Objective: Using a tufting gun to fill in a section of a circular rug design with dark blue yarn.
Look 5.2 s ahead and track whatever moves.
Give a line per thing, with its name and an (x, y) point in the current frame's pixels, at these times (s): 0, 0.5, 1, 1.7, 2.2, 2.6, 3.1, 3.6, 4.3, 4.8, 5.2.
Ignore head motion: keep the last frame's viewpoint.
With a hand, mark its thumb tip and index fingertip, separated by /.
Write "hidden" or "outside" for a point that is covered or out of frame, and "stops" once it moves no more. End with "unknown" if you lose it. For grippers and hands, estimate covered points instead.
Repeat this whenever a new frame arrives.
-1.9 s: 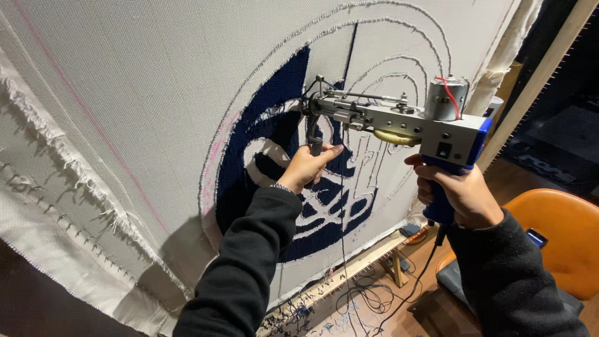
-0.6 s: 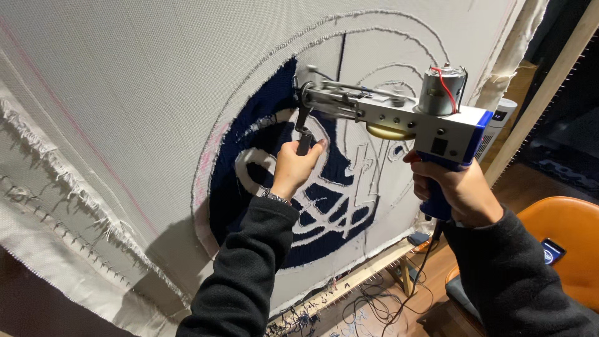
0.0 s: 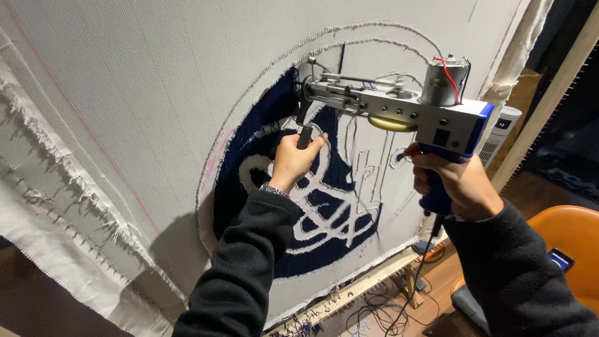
silver and blue tufting gun: (412, 113) (414, 98) (416, 96) (414, 95) (432, 96) (423, 92) (421, 91) (452, 116) (503, 133) (460, 158) (452, 160)
left hand: (325, 136)/(300, 154) (325, 125)/(301, 143) (326, 122)/(299, 139) (328, 122)/(314, 138) (358, 129)/(357, 122) (354, 126)/(350, 121) (355, 124)/(352, 121) (363, 134)/(359, 136) (391, 150)/(395, 151) (379, 181)/(380, 183) (374, 185)/(374, 187)
right hand: (412, 160)/(410, 156) (416, 147)/(414, 142) (417, 147)/(409, 137) (413, 147)/(409, 138) (431, 150)/(424, 141) (421, 147)/(417, 139) (418, 144)/(422, 143) (447, 168)/(439, 160) (495, 189)/(469, 173) (463, 207)/(446, 195) (456, 208)/(440, 195)

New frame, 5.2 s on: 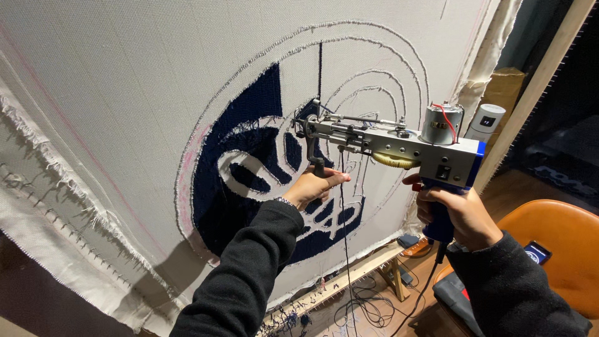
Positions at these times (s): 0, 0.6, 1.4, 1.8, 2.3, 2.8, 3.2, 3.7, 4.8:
silver and blue tufting gun: (416, 152) (406, 147) (395, 140) (373, 134) (374, 133) (378, 123) (382, 113) (385, 99) (389, 87)
left hand: (347, 177)/(348, 179) (340, 174)/(342, 177) (336, 168)/(332, 169) (322, 163)/(317, 161) (322, 157)/(319, 148) (324, 148)/(319, 139) (322, 139)/(321, 133) (323, 129)/(321, 122) (323, 119)/(321, 114)
right hand: (418, 197)/(404, 185) (410, 192)/(397, 181) (395, 186)/(387, 175) (374, 177)/(370, 170) (373, 175)/(373, 171) (376, 167)/(377, 164) (382, 157)/(376, 154) (383, 145)/(380, 143) (386, 136)/(381, 132)

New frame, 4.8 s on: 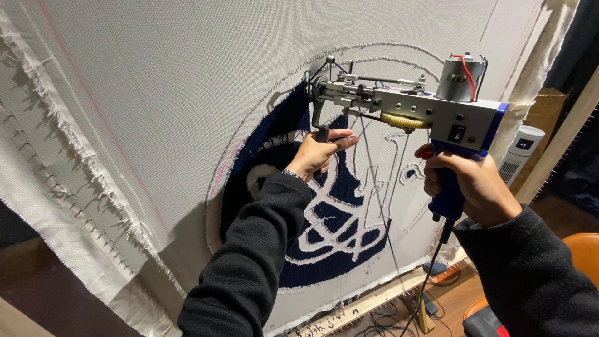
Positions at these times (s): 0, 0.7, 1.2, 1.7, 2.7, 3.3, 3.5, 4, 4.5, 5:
silver and blue tufting gun: (431, 110) (437, 117) (466, 148) (486, 178) (486, 185) (473, 179) (472, 170) (467, 153) (464, 149) (459, 144)
left hand: (356, 140)/(354, 134) (359, 139)/(357, 135) (378, 158)/(382, 162) (386, 185)/(389, 182) (330, 174)/(322, 119) (320, 168)/(315, 121) (319, 175)/(315, 131) (355, 192)/(347, 183) (371, 178)/(361, 183) (369, 176)/(359, 184)
right hand: (427, 162)/(421, 157) (432, 169)/(418, 157) (458, 200)/(447, 180) (478, 223)/(457, 206) (479, 231)/(460, 218) (469, 226)/(452, 211) (468, 219)/(451, 204) (460, 204)/(445, 190) (458, 200)/(445, 186) (454, 197)/(440, 183)

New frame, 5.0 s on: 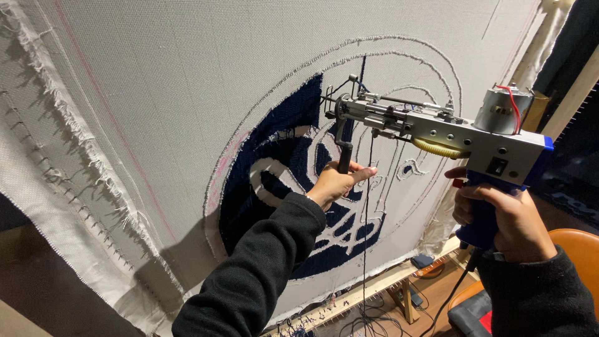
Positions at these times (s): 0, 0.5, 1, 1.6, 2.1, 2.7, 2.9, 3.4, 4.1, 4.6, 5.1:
silver and blue tufting gun: (466, 140) (435, 119) (437, 114) (444, 107) (463, 119) (493, 157) (475, 165) (458, 170) (450, 163) (427, 156) (417, 158)
left hand: (374, 170)/(363, 178) (365, 152)/(355, 163) (363, 146)/(351, 158) (363, 134)/(350, 147) (378, 144)/(351, 147) (394, 158)/(398, 166) (387, 175)/(390, 181) (383, 189)/(385, 190) (379, 184)/(380, 185) (364, 173)/(366, 179) (359, 171)/(354, 168)
right hand: (461, 191)/(447, 177) (431, 167)/(423, 155) (435, 165)/(429, 161) (438, 158)/(427, 152) (455, 171)/(441, 159) (484, 208)/(469, 184) (469, 216)/(457, 198) (458, 218)/(445, 203) (450, 210)/(436, 202) (427, 198)/(414, 189) (416, 204)/(411, 195)

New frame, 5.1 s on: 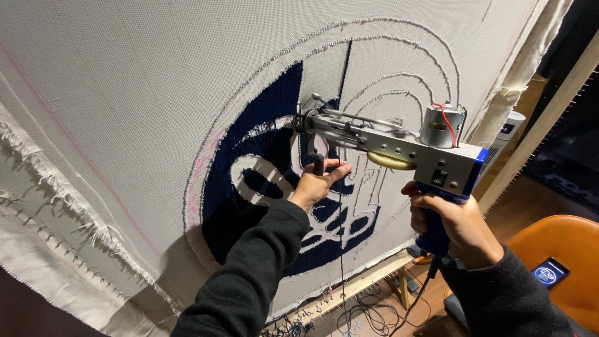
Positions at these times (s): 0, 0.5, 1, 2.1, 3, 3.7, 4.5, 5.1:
silver and blue tufting gun: (413, 153) (417, 145) (423, 135) (438, 103) (458, 97) (489, 131) (471, 158) (461, 156)
left hand: (350, 166)/(345, 163) (350, 158)/(348, 156) (348, 151)/(347, 148) (352, 126)/(349, 127) (365, 129)/(366, 125) (384, 159)/(389, 157) (382, 191)/(380, 187) (377, 191)/(373, 190)
right hand: (411, 203)/(406, 194) (418, 192)/(409, 188) (423, 183)/(415, 177) (435, 159)/(427, 155) (454, 159)/(433, 147) (486, 196)/(463, 180) (476, 218)/(455, 203) (467, 213)/(448, 204)

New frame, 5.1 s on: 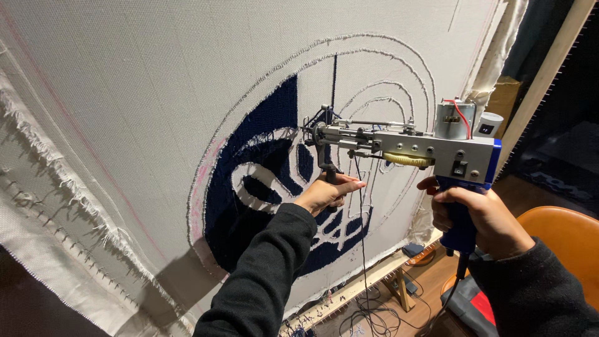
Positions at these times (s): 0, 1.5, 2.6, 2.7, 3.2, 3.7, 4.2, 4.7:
silver and blue tufting gun: (431, 149) (398, 134) (404, 110) (404, 108) (405, 97) (409, 96) (413, 93) (429, 100)
left hand: (362, 186)/(359, 186) (337, 161)/(340, 157) (340, 142)/(340, 142) (340, 138)/(340, 141) (335, 132)/(338, 129) (339, 128)/(338, 127) (339, 124)/(340, 122) (348, 134)/(355, 132)
right hand: (438, 196)/(423, 191) (403, 178)/(394, 175) (409, 158)/(401, 156) (408, 156)/(401, 155) (409, 147)/(402, 145) (411, 145)/(404, 144) (411, 142)/(403, 141) (428, 156)/(412, 142)

